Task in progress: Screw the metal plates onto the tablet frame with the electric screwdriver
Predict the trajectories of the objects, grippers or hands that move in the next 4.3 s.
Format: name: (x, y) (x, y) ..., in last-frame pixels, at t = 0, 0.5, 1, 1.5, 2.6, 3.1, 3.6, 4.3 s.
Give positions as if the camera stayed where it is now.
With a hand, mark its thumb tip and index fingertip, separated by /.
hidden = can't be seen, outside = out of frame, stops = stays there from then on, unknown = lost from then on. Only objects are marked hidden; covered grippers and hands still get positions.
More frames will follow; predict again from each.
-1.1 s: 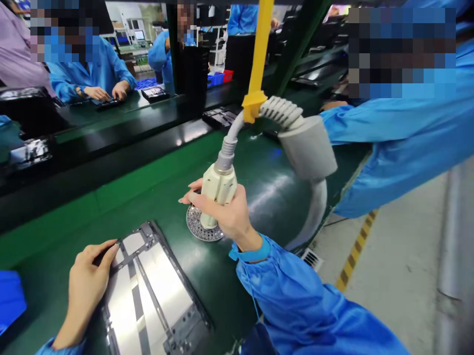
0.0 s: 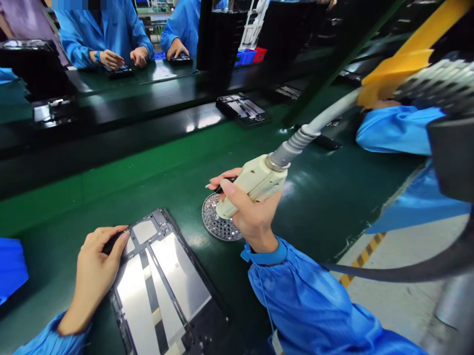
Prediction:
cream electric screwdriver: (256, 183) (251, 185) (230, 280) hidden (260, 201) (249, 199) (268, 209) (27, 238)
left hand: (127, 234)/(127, 231) (127, 234)/(129, 229) (138, 229)/(141, 225) (143, 228)/(147, 223) unknown

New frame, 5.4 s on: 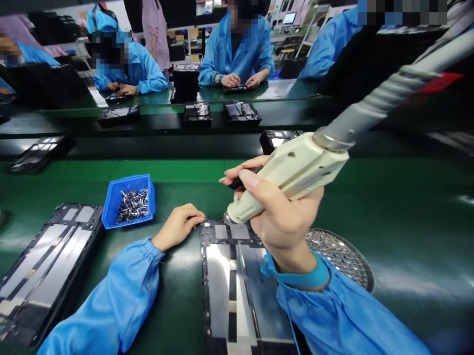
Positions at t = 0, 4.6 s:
cream electric screwdriver: (290, 173) (447, 247)
right hand: (240, 172)/(242, 170) (376, 229)/(343, 229)

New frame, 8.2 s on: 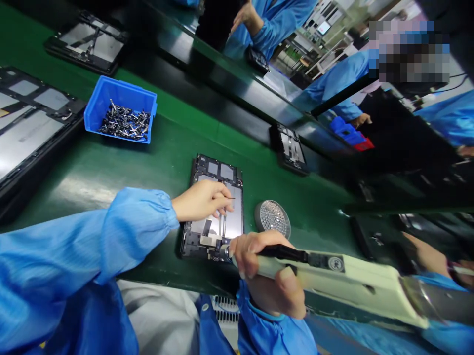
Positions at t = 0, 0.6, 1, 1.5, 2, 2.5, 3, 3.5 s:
cream electric screwdriver: (333, 278) (419, 244) (369, 226) (365, 224) (373, 227) (375, 224) (333, 142) (243, 110)
small thin metal plate: (230, 198) (228, 186) (213, 165) (198, 144) (202, 147) (201, 152) hidden hidden
left hand: (226, 202)/(227, 204) (234, 187)/(219, 189) unknown
right hand: (286, 276)/(255, 255) (391, 221)/(341, 213) (341, 207)/(312, 203) (336, 204)/(307, 203) (334, 210)/(312, 204) (348, 210)/(317, 197) (295, 126)/(264, 137) (217, 98)/(210, 127)

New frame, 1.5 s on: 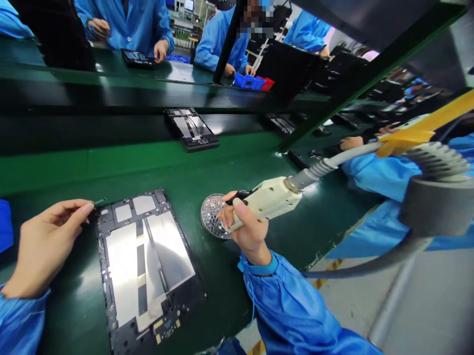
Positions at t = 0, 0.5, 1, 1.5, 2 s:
cream electric screwdriver: (268, 200) (272, 204) (260, 217) (150, 177) (81, 166)
small thin metal plate: (98, 203) (104, 203) (109, 207) hidden hidden
left hand: (93, 207)/(89, 205) (99, 206)/(98, 207) (103, 209)/(108, 212) (109, 209)/(111, 213) (111, 209)/(113, 215)
right hand: (235, 199)/(224, 201) (237, 206)/(226, 202) (233, 215)/(214, 206) (90, 190)/(115, 186) (28, 177)/(75, 194)

